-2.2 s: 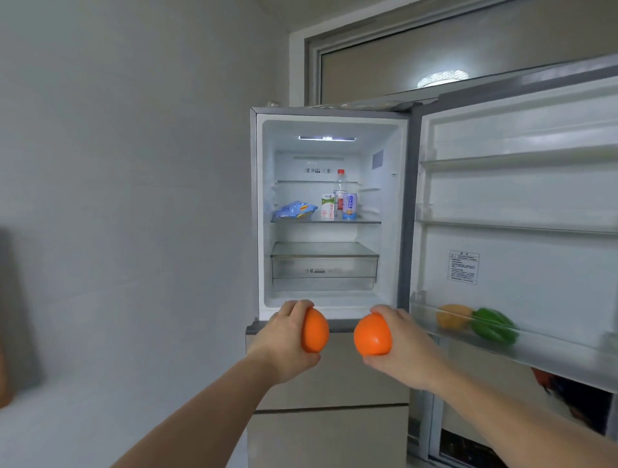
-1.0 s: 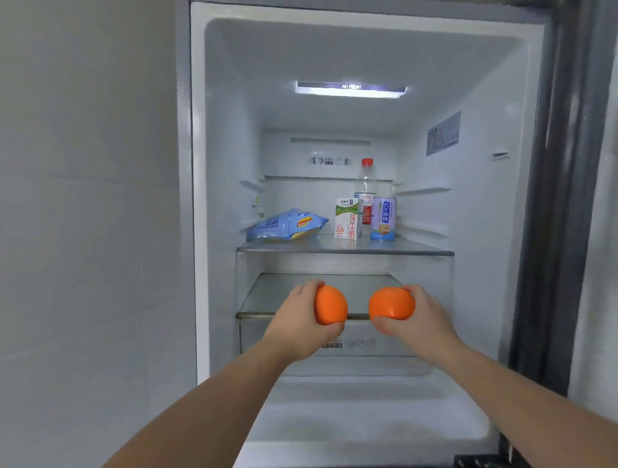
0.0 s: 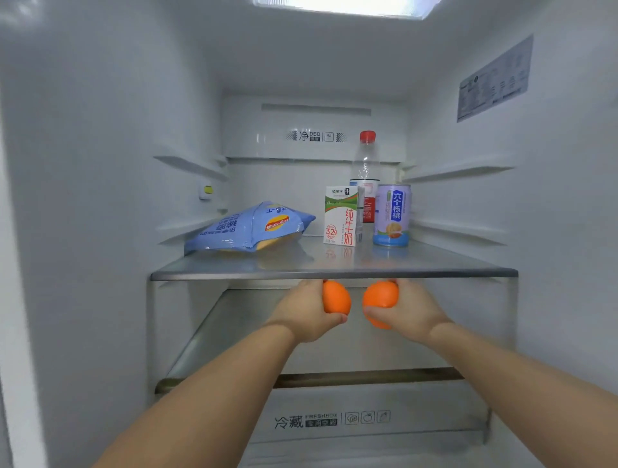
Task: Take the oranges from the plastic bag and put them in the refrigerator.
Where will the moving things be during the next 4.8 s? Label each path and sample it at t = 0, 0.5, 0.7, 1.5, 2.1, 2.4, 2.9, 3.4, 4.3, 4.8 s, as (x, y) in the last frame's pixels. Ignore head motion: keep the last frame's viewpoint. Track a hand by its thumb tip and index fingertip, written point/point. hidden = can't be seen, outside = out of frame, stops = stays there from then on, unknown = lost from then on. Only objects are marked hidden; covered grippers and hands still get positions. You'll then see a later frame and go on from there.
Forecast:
orange: (335, 299) (349, 293) (346, 293) (331, 290) (331, 290) (331, 290) (331, 290) (331, 290) hidden hidden
orange: (380, 302) (371, 292) (370, 291) (367, 287) (367, 287) (367, 287) (367, 287) (367, 287) hidden hidden
left hand: (349, 317)/(329, 281) (351, 294)/(345, 279) (348, 288)/(342, 282) (336, 316)/(317, 275) (292, 422)/(276, 334) outside unknown
right hand: (362, 310)/(379, 284) (365, 288)/(367, 291) (374, 289)/(375, 294) (367, 308)/(385, 278) (390, 418)/(403, 343) outside unknown

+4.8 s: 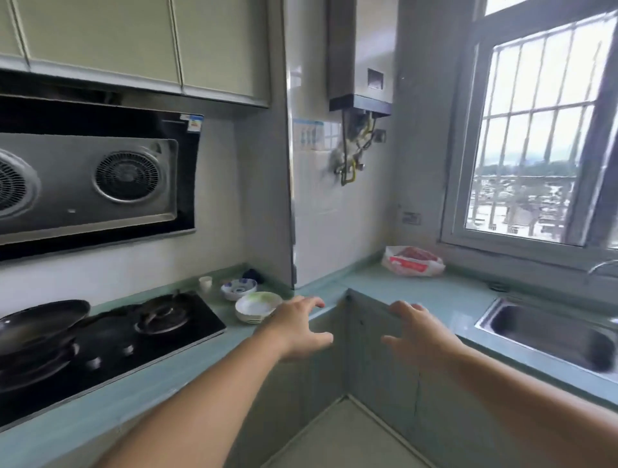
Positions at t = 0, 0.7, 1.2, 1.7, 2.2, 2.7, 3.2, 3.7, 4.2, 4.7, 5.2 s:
orange: hidden hidden hidden hidden (394, 259) (394, 259) (394, 259) (400, 258) (406, 258) (407, 249) (422, 227)
orange: hidden hidden hidden hidden (435, 259) (435, 259) (435, 259) (426, 258) (417, 257) (417, 245) (439, 223)
left hand: (332, 334)/(326, 303) (456, 300)/(443, 275) (409, 274)/(403, 260) (419, 255)/(415, 246) (424, 243)/(420, 238) (412, 244)/(411, 246) (401, 257)/(408, 257) (395, 260)/(397, 257) (405, 261)/(405, 260) (408, 253)/(412, 249) (423, 233)/(426, 225)
right hand: (380, 337)/(387, 308) (498, 312)/(499, 286) (455, 278)/(458, 263) (448, 256)/(452, 246) (445, 241)/(447, 237) (428, 247)/(431, 245) (421, 260)/(418, 259) (428, 267)/(424, 260) (416, 263)/(420, 260) (415, 247)/(418, 245) (434, 230)/(443, 224)

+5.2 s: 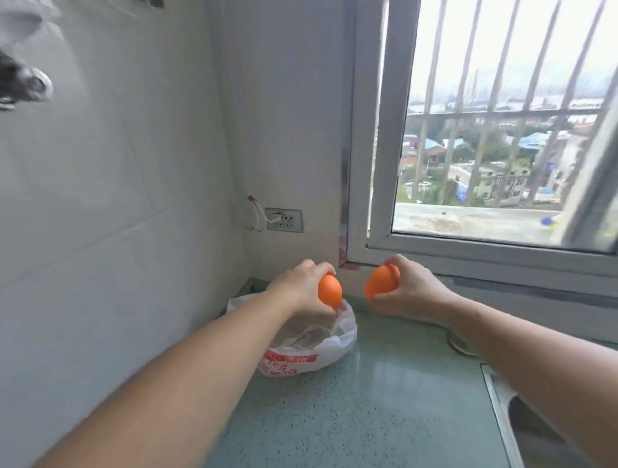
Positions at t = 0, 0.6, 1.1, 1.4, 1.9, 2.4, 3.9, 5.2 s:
orange: (329, 290) outside hidden hidden hidden hidden hidden hidden
orange: (382, 282) outside hidden hidden hidden hidden hidden hidden
left hand: (339, 313)/(336, 274) outside unknown
right hand: (368, 299)/(380, 266) outside unknown

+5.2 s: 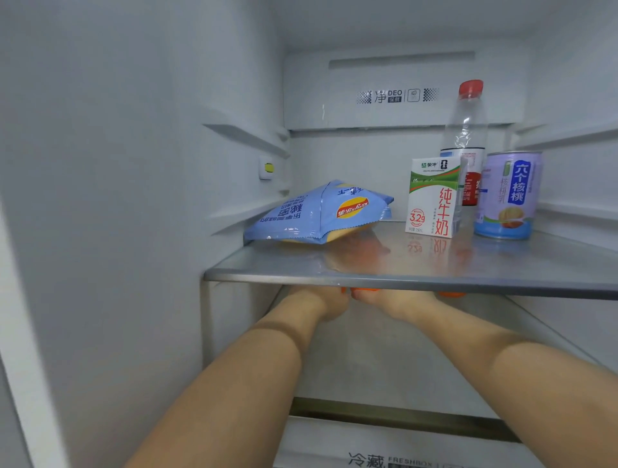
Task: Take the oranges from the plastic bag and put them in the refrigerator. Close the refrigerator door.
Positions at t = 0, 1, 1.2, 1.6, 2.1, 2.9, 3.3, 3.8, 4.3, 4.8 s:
orange: (343, 290) (333, 264) stops
left hand: (342, 286)/(339, 294) outside/(385, 368) outside unknown
right hand: (348, 292)/(354, 275) (455, 449)/(489, 373) outside unknown

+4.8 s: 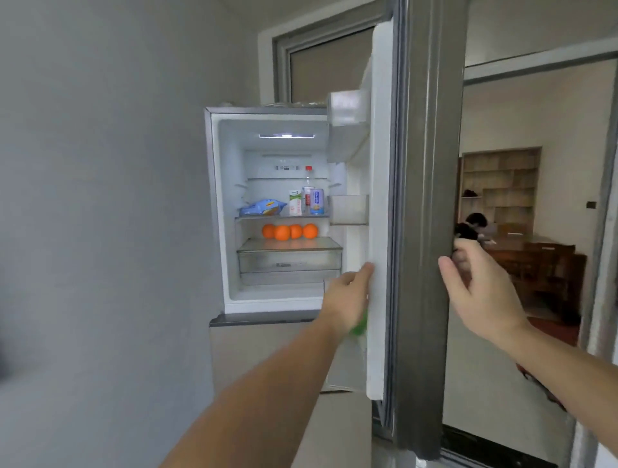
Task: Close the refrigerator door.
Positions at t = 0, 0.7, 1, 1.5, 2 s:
refrigerator door: (391, 217) (287, 209) (274, 204) stops
left hand: (373, 260)/(375, 284) (233, 280)/(239, 258) (211, 270)/(212, 251) (212, 249)/(209, 241) (215, 243)/(212, 235)
right hand: (440, 257)/(444, 245) (232, 250)/(248, 224) (224, 256)/(221, 231) (230, 265)/(221, 245) (237, 261)/(226, 240)

